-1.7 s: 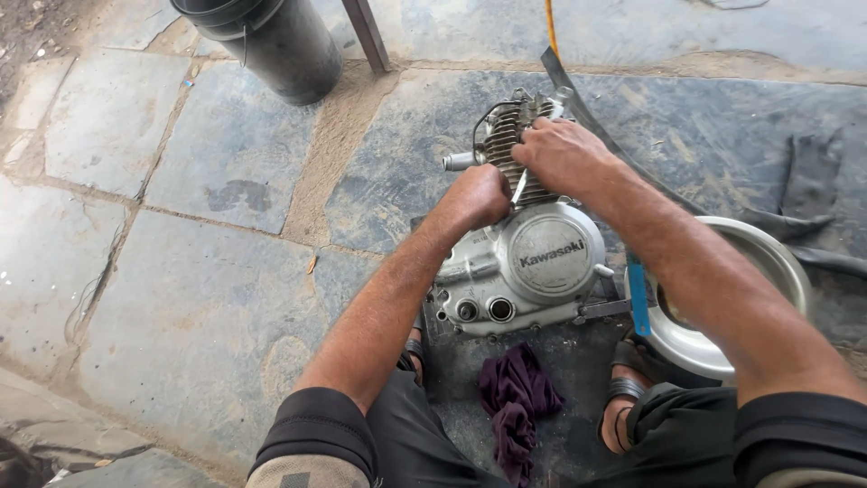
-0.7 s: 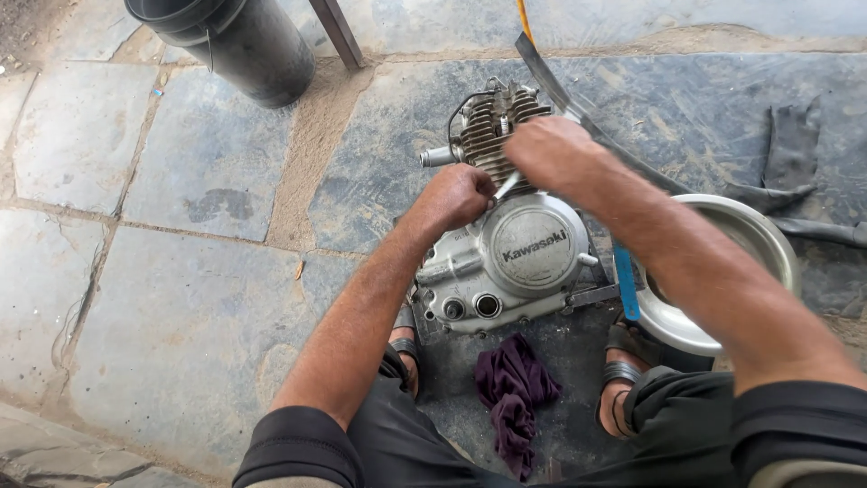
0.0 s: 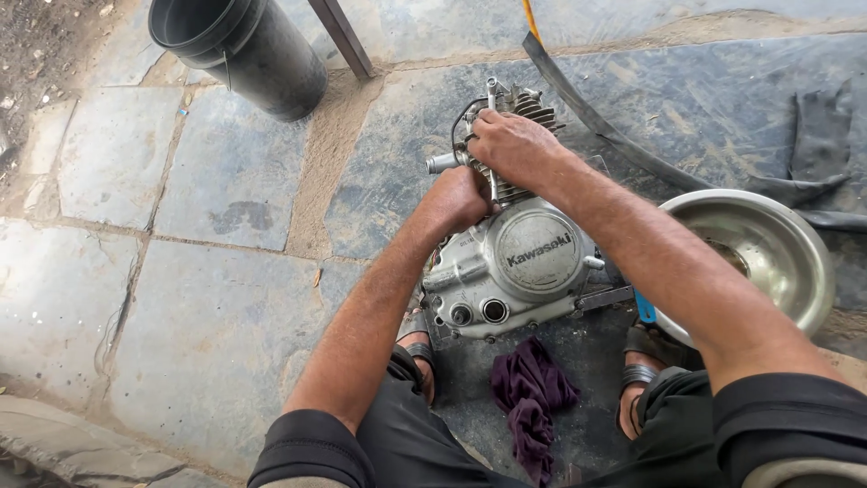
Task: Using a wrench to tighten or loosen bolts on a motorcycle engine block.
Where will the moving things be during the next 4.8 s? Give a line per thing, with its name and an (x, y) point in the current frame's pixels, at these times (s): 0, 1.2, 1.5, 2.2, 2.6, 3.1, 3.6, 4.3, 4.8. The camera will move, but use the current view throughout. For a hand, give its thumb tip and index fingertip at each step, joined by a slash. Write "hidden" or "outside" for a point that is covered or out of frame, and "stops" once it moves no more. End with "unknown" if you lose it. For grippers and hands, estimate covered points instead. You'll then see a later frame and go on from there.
silver ring wrench: (493, 142) (560, 175) (549, 154) (561, 181) (519, 146) (537, 171) (483, 143) (510, 141) (538, 172)
left hand: (497, 209)/(486, 209) (499, 208)/(497, 204) (503, 202)/(499, 202) (499, 208)/(499, 207) (492, 205)/(488, 207) (478, 202)/(483, 197) (477, 208)/(471, 205) (487, 197)/(478, 200) (482, 201)/(482, 198)
right hand: (491, 155)/(486, 151) (541, 186)/(541, 184) (544, 175)/(540, 170) (554, 194)/(545, 191) (531, 170)/(518, 162) (536, 181)/(534, 179) (486, 168)/(480, 166) (518, 159)/(515, 156) (525, 181)/(526, 174)

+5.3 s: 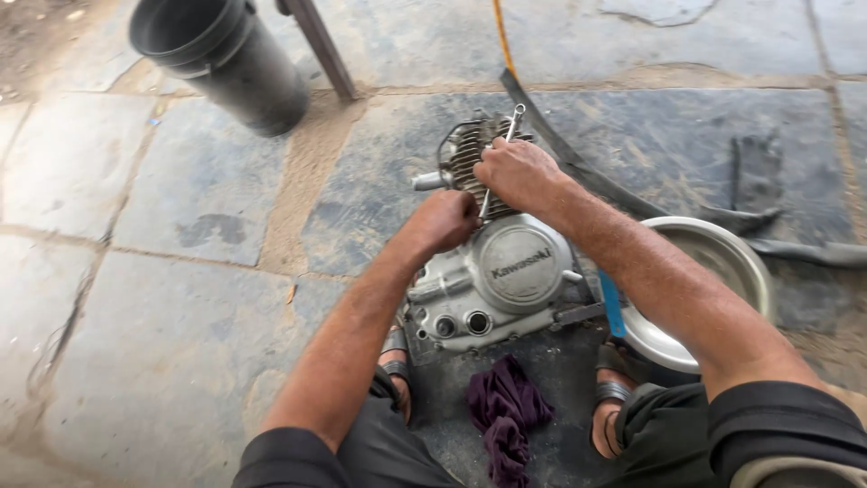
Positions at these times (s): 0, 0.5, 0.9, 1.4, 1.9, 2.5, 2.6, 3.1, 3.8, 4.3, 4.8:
silver ring wrench: (500, 164) (544, 198) (495, 162) (550, 195) (476, 167) (531, 173) (510, 164) (513, 170) (524, 171) (515, 185) (502, 168)
left hand: (478, 220)/(470, 221) (477, 225)/(486, 221) (482, 218)/(476, 226) (487, 223)/(490, 219) (478, 225)/(476, 220) (491, 219)/(486, 215) (484, 225)/(478, 224) (472, 220)/(477, 222) (482, 219)/(480, 212) (477, 223)/(473, 218) (478, 223)/(473, 219)
right hand: (504, 182)/(500, 178) (537, 214)/(525, 212) (500, 187)/(491, 182) (539, 209)/(534, 205) (480, 186)/(469, 181) (525, 190)/(517, 192) (514, 189)/(509, 187) (517, 194)/(508, 188) (528, 186)/(516, 189) (506, 202)/(507, 198) (499, 187)/(497, 183)

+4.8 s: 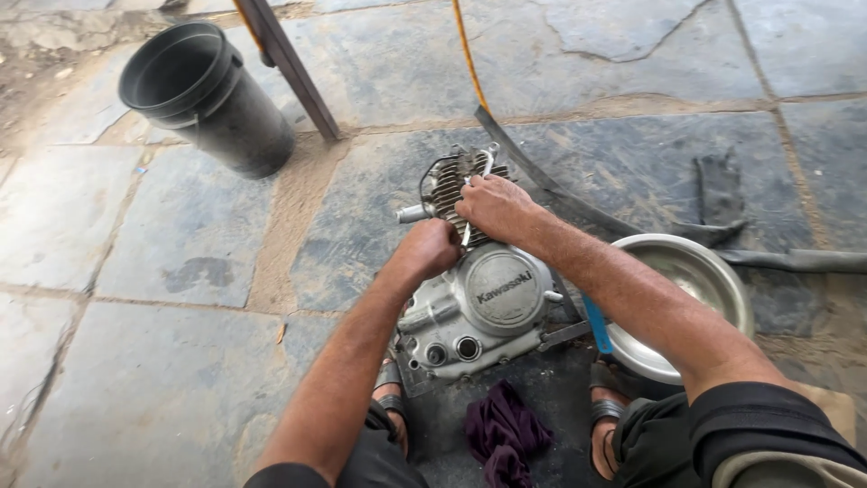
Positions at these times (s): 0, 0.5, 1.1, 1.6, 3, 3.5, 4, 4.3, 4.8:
silver ring wrench: (478, 198) (521, 225) (512, 227) (517, 227) (461, 206) (519, 221) (474, 205) (519, 220) (456, 198)
right hand: (476, 216)/(474, 212) (517, 242)/(506, 239) (469, 154)/(454, 134) (479, 145)/(433, 37) (463, 206)/(460, 205) (512, 232)/(509, 228) (480, 221)/(474, 216) (514, 233)/(511, 227) (461, 214)/(452, 210)

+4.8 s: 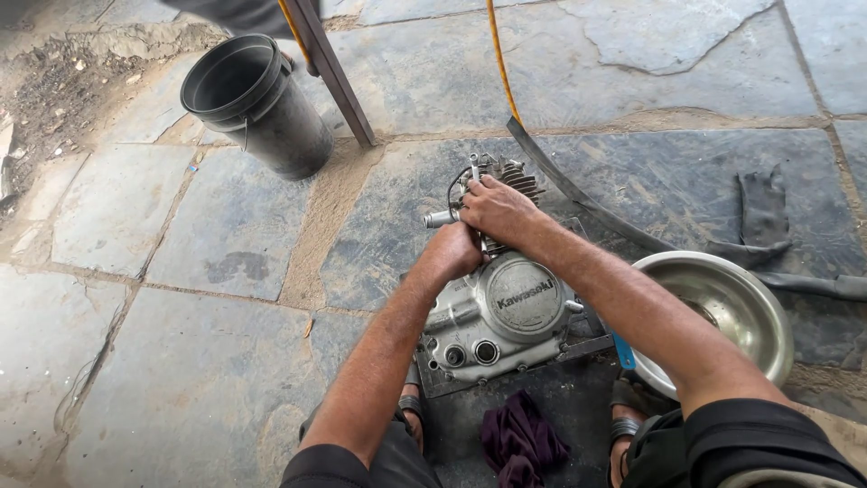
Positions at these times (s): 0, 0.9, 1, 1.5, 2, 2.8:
silver ring wrench: (480, 203) (479, 202) (492, 209) (523, 206) (515, 214) (527, 214)
right hand: (484, 219)/(475, 214) (484, 214)/(472, 208) (496, 224)/(486, 216) (532, 216)/(526, 212) (516, 232)/(512, 222) (522, 215)/(520, 212)

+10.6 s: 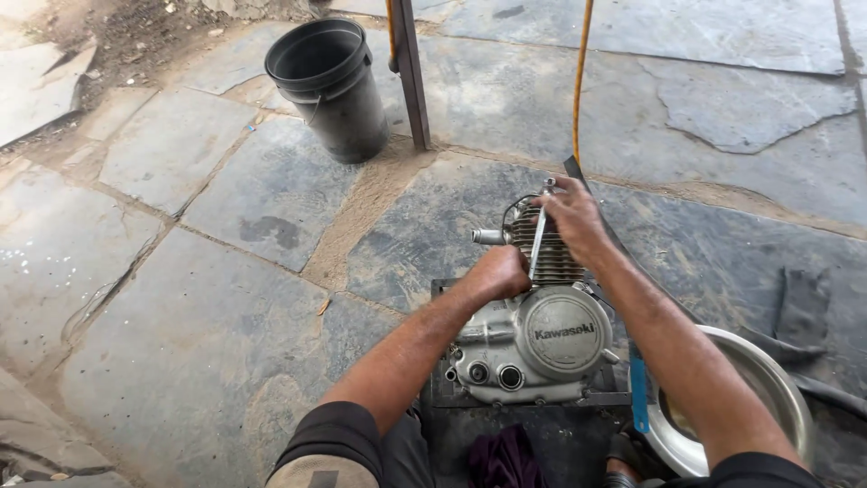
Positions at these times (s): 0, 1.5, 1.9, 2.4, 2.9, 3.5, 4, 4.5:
silver ring wrench: (539, 232) (583, 263) (582, 256) (533, 230) (578, 268) (533, 235) (579, 263) (538, 235)
right hand: (545, 197)/(553, 177) (599, 278)/(604, 273) (603, 253)/(588, 257) (535, 230)/(531, 227) (600, 274)/(585, 272) (541, 233)/(533, 226) (598, 269)/(582, 264) (544, 225)/(540, 224)

